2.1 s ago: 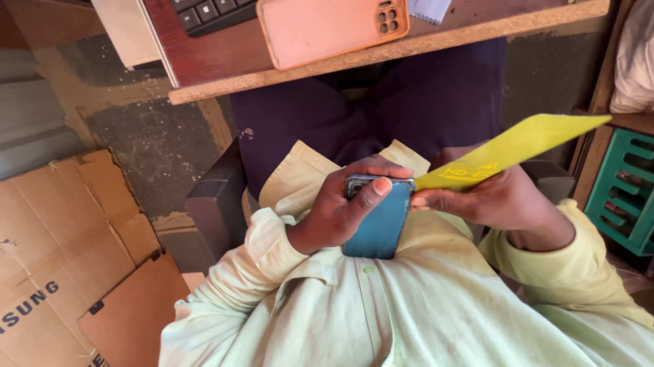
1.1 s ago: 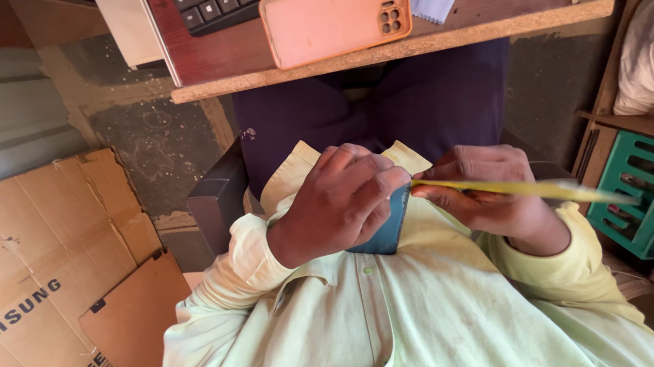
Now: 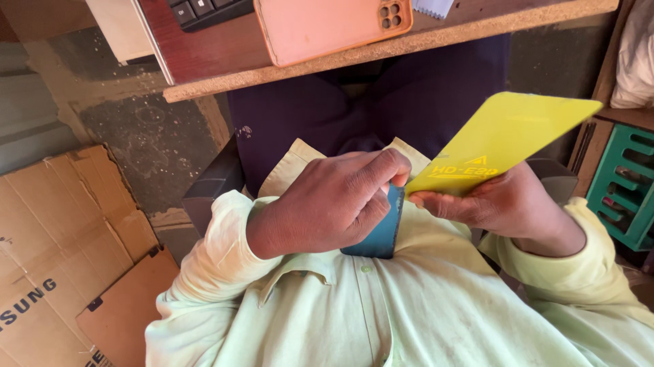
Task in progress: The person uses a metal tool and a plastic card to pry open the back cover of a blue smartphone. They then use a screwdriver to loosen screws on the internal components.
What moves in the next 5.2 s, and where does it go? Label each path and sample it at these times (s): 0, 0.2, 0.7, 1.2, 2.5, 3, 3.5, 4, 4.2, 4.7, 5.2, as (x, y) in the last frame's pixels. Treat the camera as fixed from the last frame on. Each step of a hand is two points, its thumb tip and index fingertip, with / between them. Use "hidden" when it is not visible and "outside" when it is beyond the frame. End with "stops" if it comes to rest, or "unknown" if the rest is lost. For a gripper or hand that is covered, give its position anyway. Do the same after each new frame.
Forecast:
yellow and black plastic card: (501, 141) (503, 156) (484, 143) (477, 143) (496, 150) (505, 188) (501, 154) (463, 155) (477, 166) (479, 170) (475, 227)
left hand: (381, 193)/(394, 177) (381, 190)/(393, 175) (378, 188)/(388, 176) (376, 188)/(387, 175) (381, 183)/(396, 167) (377, 191)/(395, 172) (391, 194)/(394, 171) (395, 196)/(385, 171) (405, 194)/(385, 168) (403, 187)/(388, 172) (396, 191)/(385, 177)
right hand: (426, 203)/(425, 185) (419, 206)/(422, 192) (418, 206)/(419, 190) (410, 208)/(414, 190) (406, 203)/(411, 188) (409, 204)/(411, 194) (411, 200)/(413, 186) (403, 210)/(403, 191) (404, 210)/(405, 192) (404, 219)/(408, 202) (402, 230)/(402, 214)

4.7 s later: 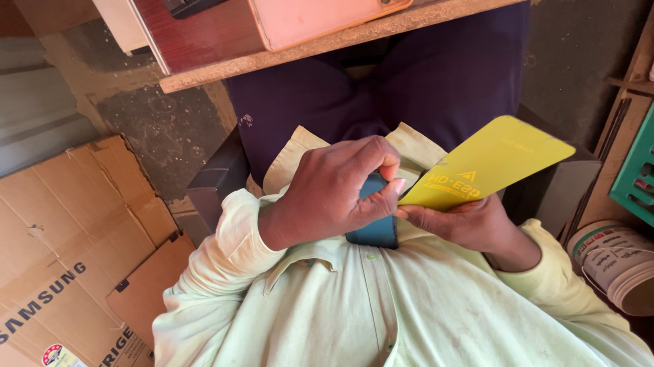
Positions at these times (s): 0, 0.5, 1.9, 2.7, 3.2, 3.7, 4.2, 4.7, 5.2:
yellow and black plastic card: (485, 164) (480, 224) (525, 198) (479, 238) (497, 203) (490, 215) (485, 211) (467, 162) (450, 157)
left hand: (401, 184)/(385, 169) (393, 188)/(381, 174) (390, 199)/(382, 187) (388, 198)/(381, 187) (395, 187)/(386, 180) (392, 187)/(385, 179) (390, 187)/(385, 179) (391, 176)/(379, 161) (384, 193)/(365, 169)
right hand: (407, 216)/(411, 198) (404, 227)/(404, 211) (411, 210)/(417, 199) (399, 223)/(411, 206) (406, 221)/(408, 209) (402, 227)/(407, 211) (407, 229)/(407, 219) (409, 215)/(406, 198) (416, 206)/(406, 170)

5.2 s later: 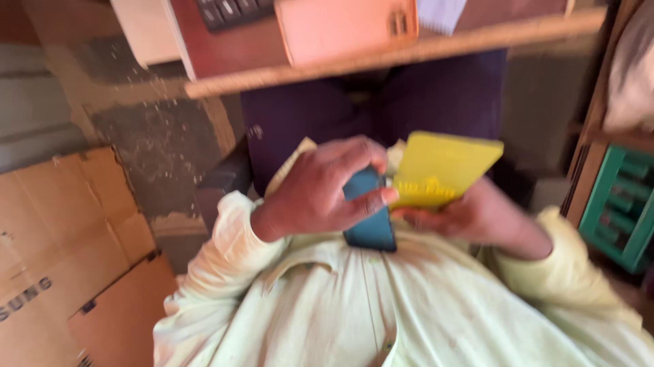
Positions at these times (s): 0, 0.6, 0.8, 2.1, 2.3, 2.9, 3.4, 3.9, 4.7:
blue smartphone: (368, 209) (351, 230) (346, 225) (263, 134) (214, 106) (223, 112) (205, 117) (191, 108) (230, 137)
yellow and black plastic card: (441, 169) (397, 163) (390, 151) (198, 17) outside outside outside outside (136, 11)
clear spray bottle: hidden hidden hidden hidden (208, 115) (286, 176) (308, 181) (360, 167) hidden
left hand: (389, 193)/(374, 170) (366, 180)/(343, 178) (355, 174)/(331, 172) (206, 76)/(192, 97) (151, 49)/(138, 73) (178, 44)/(158, 71) (147, 54)/(130, 81) (125, 48)/(114, 84) (170, 84)/(152, 111)
right hand: (410, 213)/(402, 179) (414, 196)/(397, 136) (393, 196)/(380, 132) unknown

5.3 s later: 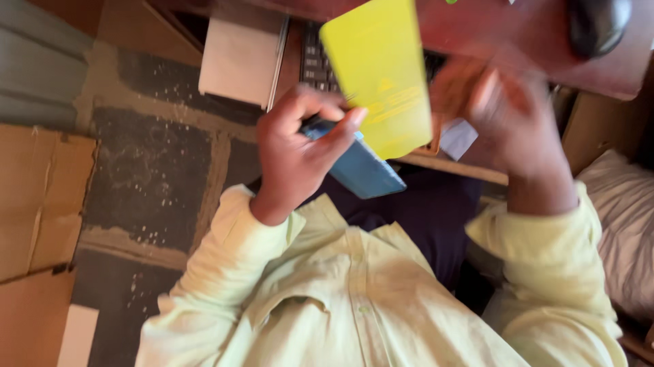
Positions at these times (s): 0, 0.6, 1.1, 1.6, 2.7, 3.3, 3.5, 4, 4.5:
blue smartphone: (355, 160) (413, 215) (411, 222) (407, 229) (406, 231) (408, 229) (404, 229) (406, 229) (386, 223)
yellow and black plastic card: (378, 77) (455, 169) (463, 190) (467, 227) (453, 241) (450, 262) (448, 270) (437, 259) (442, 265)
left hand: (358, 113)/(335, 116) (432, 183)/(418, 178) (435, 193)/(423, 189) (427, 205)/(420, 199) (422, 211)/(419, 204) (421, 208)/(418, 201) (415, 206)/(411, 201) (418, 206)/(414, 201) (384, 191)/(378, 187)
right hand: (461, 103)/(445, 76) (431, 228)/(428, 215) (429, 236)/(428, 221) (416, 255)/(420, 244) (405, 268)/(410, 257) (401, 281)/(407, 273) (400, 284)/(406, 277) (406, 285)/(407, 270) (397, 272)/(405, 263)

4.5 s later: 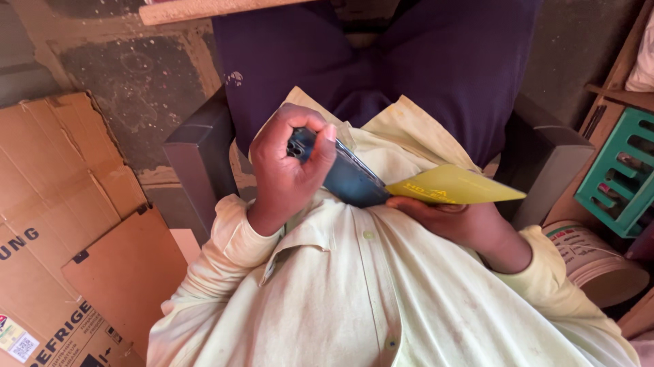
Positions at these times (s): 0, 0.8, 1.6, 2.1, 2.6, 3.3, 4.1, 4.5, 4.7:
blue smartphone: (342, 171) (343, 182) (331, 197) (326, 195) (367, 183) (372, 196) (375, 202) stops
yellow and black plastic card: (454, 187) (413, 114) (403, 113) (380, 134) (490, 90) (543, 182) (487, 168) (550, 135) (525, 138)
left hand: (332, 127)/(317, 127) (336, 213)/(338, 160) (344, 165)/(366, 167) (336, 176)/(347, 175) (367, 152)/(402, 165) (385, 180)/(416, 179) (388, 185)/(406, 205) (385, 189)/(412, 196) (383, 191)/(405, 203)
right hand: (394, 208)/(403, 193) (398, 179)/(390, 159) (378, 171)/(372, 166) (377, 173)/(366, 157) (431, 146)/(421, 132) (473, 207)/(438, 165) (447, 194)/(435, 169) (451, 191)/(449, 178) (452, 192)/(449, 178)

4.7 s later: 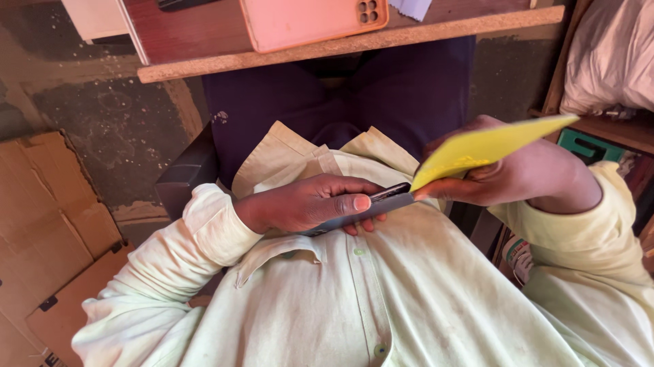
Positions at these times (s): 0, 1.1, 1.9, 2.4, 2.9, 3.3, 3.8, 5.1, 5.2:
blue smartphone: (358, 213) (378, 205) (383, 208) (379, 204) (383, 204) (373, 201) (388, 223) (396, 201) (396, 199)
yellow and black plastic card: (488, 148) (542, 257) (550, 209) (473, 192) (454, 196) (431, 205) (558, 244) (569, 194) (565, 205)
left hand: (365, 201)/(385, 212) (384, 223)/(415, 182) (383, 227)/(411, 191) (377, 213)/(404, 198) (384, 216)/(406, 194) (374, 209)/(398, 190) (374, 249)/(406, 203) (399, 236)/(432, 183) (402, 234)/(428, 182)
right hand: (428, 199)/(424, 186) (465, 206)/(445, 185) (476, 208)/(447, 180) (468, 196)/(434, 173) (459, 201)/(429, 175) (462, 188)/(425, 170) (485, 222)/(450, 198) (491, 197)/(459, 173) (495, 202)/(459, 175)

